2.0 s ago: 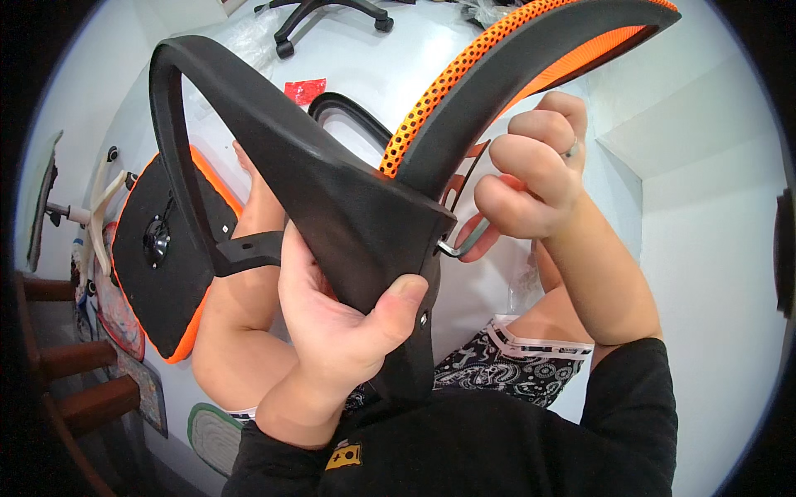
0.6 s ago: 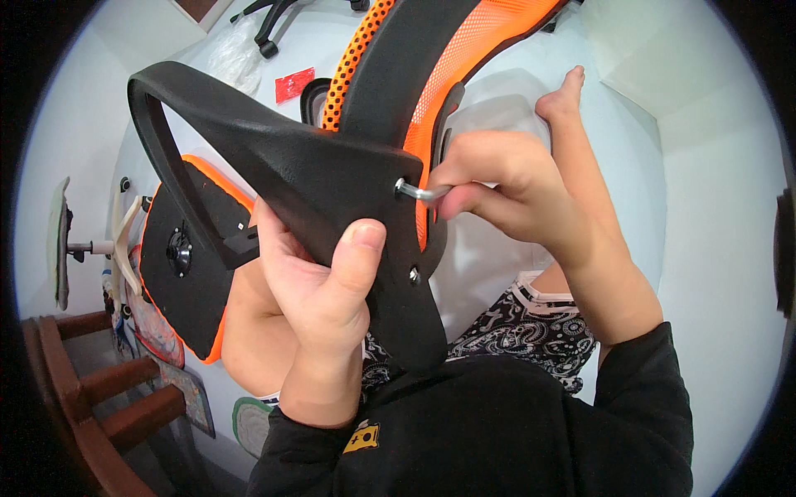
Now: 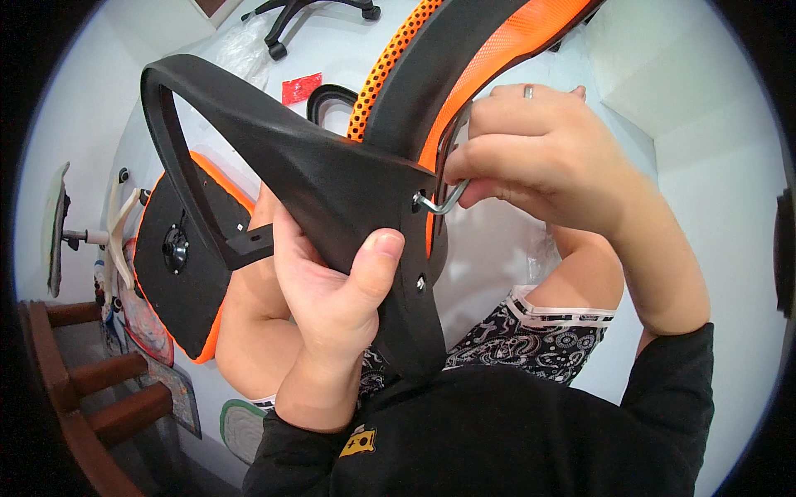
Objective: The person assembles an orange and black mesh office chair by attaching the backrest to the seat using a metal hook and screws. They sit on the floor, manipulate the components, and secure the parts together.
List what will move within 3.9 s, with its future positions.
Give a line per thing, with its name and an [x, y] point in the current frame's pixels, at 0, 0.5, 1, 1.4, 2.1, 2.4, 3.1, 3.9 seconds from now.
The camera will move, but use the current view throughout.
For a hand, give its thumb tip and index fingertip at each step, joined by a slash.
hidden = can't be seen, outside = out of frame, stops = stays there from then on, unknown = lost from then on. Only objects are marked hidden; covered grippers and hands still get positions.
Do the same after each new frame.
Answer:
orange and black mesh chair backrest with armrests: [367, 168] [366, 168] [365, 166] [367, 165] [356, 176] [366, 172] [358, 152] [358, 147]
silver L-shaped hex key: [449, 201] [448, 204] [430, 207] [452, 200] [441, 204] [453, 205] [467, 205] [468, 195]
left hand: [395, 229]/[324, 156] [403, 232]/[329, 157] [404, 231]/[329, 154] [405, 235]/[331, 159] [383, 237]/[323, 168] [397, 233]/[334, 162] [418, 232]/[360, 168] [416, 231]/[364, 171]
right hand: [472, 200]/[467, 174] [489, 182]/[468, 165] [467, 185]/[461, 175] [462, 122]/[466, 136] [405, 191]/[430, 167] [432, 209]/[452, 164] [437, 191]/[460, 189] [452, 200]/[471, 162]

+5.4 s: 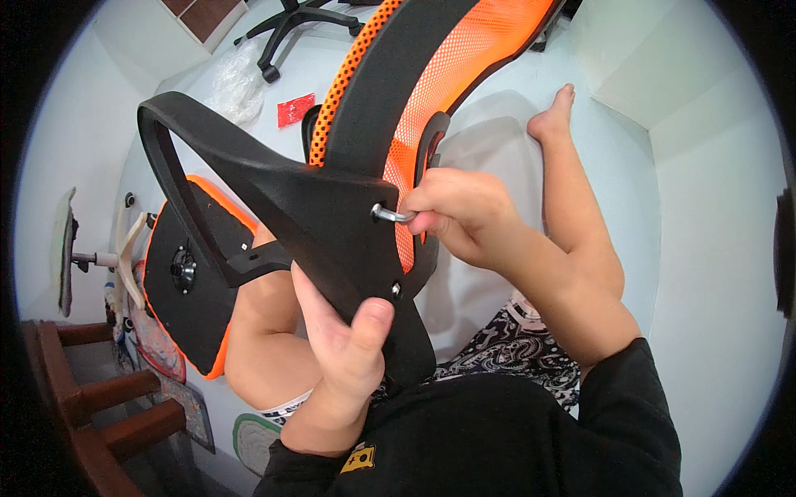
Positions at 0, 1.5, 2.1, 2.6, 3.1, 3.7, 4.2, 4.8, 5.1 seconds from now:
orange and black mesh chair backrest with armrests: [330, 186] [330, 181] [335, 179] [334, 179] [334, 180] [340, 180] [347, 182] [335, 181] [349, 181]
silver L-shaped hex key: [400, 217] [413, 293] [412, 290] [413, 295] [422, 294] [409, 296] stops
left hand: [377, 302]/[322, 224] [310, 307]/[316, 229] [294, 305]/[324, 225] [291, 297]/[307, 228] [301, 305]/[312, 228] [323, 298]/[318, 225] [334, 303]/[362, 224] [292, 309]/[336, 253] [326, 298]/[337, 232]
right hand: [406, 231]/[406, 216] [455, 268]/[465, 256] [429, 269]/[419, 261] [404, 297]/[409, 287] [426, 296]/[427, 285] [441, 281]/[455, 272] [449, 287]/[439, 271] [456, 294]/[463, 282] [438, 261]/[433, 270]

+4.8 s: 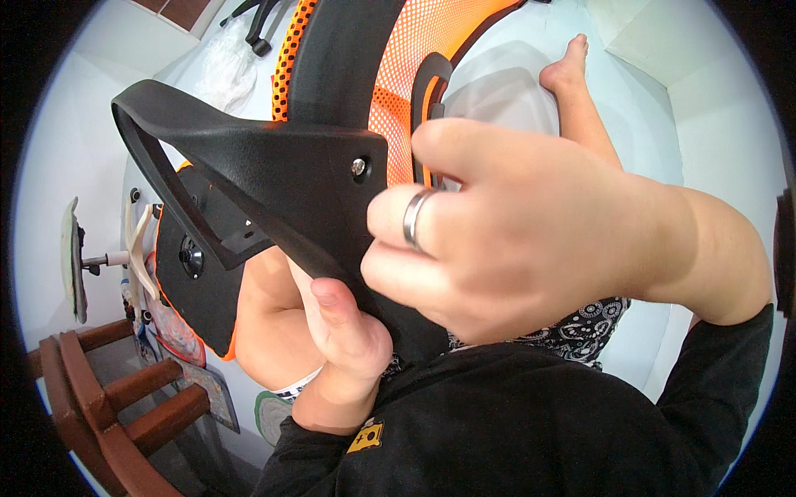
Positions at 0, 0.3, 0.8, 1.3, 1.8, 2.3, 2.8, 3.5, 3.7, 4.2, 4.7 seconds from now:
orange and black mesh chair backrest with armrests: [317, 147] [330, 145] [328, 163] [331, 163] [325, 152] [324, 149] [324, 150] [326, 145] [331, 136] [337, 141] [354, 140]
silver L-shaped hex key: [408, 267] [408, 265] [407, 262] [420, 270] [416, 272] [432, 271] [406, 265] [406, 269] [414, 269] [421, 265] [426, 259]
left hand: [278, 294]/[328, 225] [311, 281]/[325, 203] [379, 269]/[319, 198] [374, 270]/[304, 218] [372, 273]/[310, 205] [369, 275]/[303, 201] [363, 279]/[327, 200] [348, 288]/[322, 196] [347, 288]/[318, 199] [353, 282]/[327, 200] [363, 271]/[343, 201]
right hand: [461, 268]/[468, 256] [440, 229]/[432, 241] [414, 245]/[429, 234] [401, 288]/[423, 261] [408, 281]/[426, 256] [422, 296]/[437, 270] [445, 258]/[445, 259] [455, 278]/[474, 267] [454, 272]/[466, 269] [461, 258]/[457, 268] [447, 244]/[439, 250]

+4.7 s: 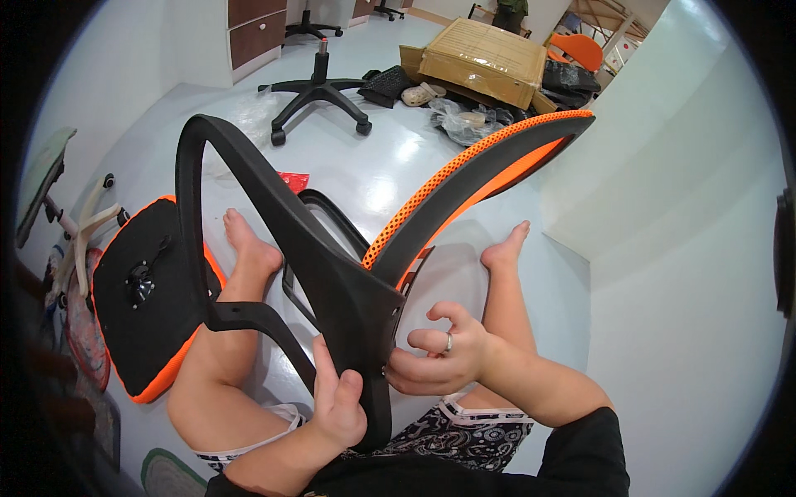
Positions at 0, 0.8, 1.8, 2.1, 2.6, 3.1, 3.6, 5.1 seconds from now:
right hand: [402, 365]/[398, 368] [385, 377]/[396, 355] [383, 383]/[396, 375] [387, 382]/[392, 370] [416, 374]/[406, 371] [415, 372]/[409, 369] [398, 367]/[397, 361] [410, 373]/[411, 371]

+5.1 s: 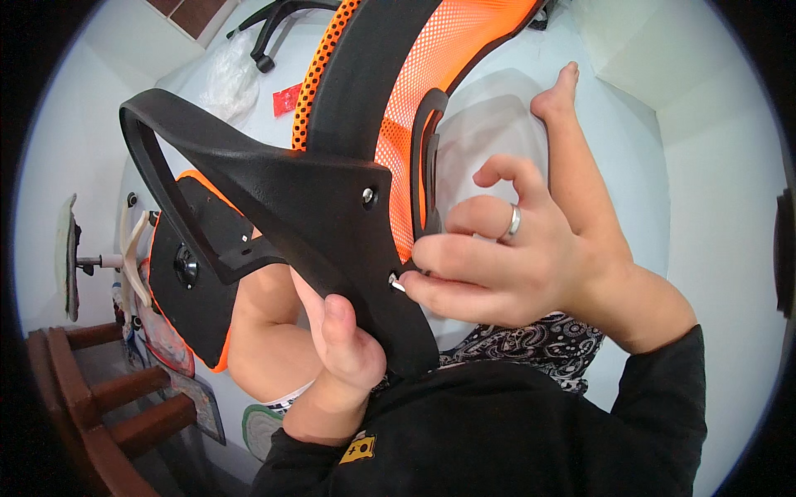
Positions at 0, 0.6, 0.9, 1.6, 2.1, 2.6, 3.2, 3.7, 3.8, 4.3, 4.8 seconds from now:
orange and black mesh chair backrest with armrests: [326, 176] [323, 175] [323, 177] [309, 165] [295, 171] [293, 172] [295, 172] [294, 172] [303, 167] [301, 171] [330, 166]
left hand: [331, 299]/[319, 215] [318, 290]/[321, 219] [307, 292]/[328, 222] [388, 305]/[329, 240] [373, 299]/[334, 258] [378, 303]/[327, 257] [377, 300]/[331, 250] [369, 303]/[327, 246] [380, 306]/[338, 253] [383, 306]/[337, 255] [409, 303]/[358, 238]
right hand: [444, 276]/[443, 274] [428, 265]/[424, 267] [417, 278]/[417, 271] [423, 293]/[426, 283] [415, 293]/[416, 284] [420, 297]/[422, 281] [403, 287]/[406, 266] [411, 286]/[406, 273] [417, 282]/[413, 274] [435, 301]/[427, 287] [449, 294]/[440, 277]

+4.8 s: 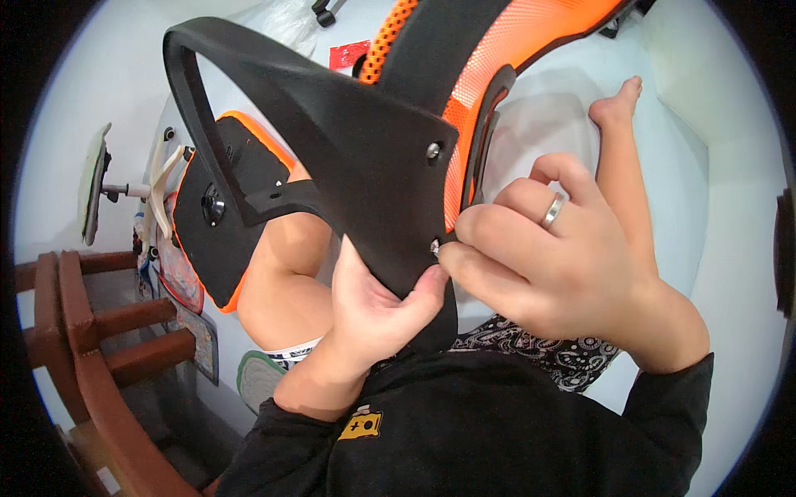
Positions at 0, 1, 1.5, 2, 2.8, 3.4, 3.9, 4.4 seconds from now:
orange and black mesh chair backrest with armrests: [388, 118] [390, 122] [377, 118] [389, 113] [396, 105] [402, 101] [407, 90] [412, 79]
silver L-shaped hex key: [439, 253] [448, 263] [456, 260] [440, 258] [442, 252] [442, 256] [447, 259] [465, 261]
left hand: [442, 275]/[404, 197] [445, 271]/[314, 182] [443, 273]/[309, 180] [445, 270]/[315, 179] [448, 266]/[313, 175] [455, 272]/[321, 182] unknown
right hand: [487, 273]/[481, 253] [451, 261]/[454, 245] [464, 259]/[465, 249] [489, 254]/[481, 249] [505, 300]/[481, 284] [500, 296]/[467, 288] [497, 295]/[487, 298] [518, 283]/[510, 287]

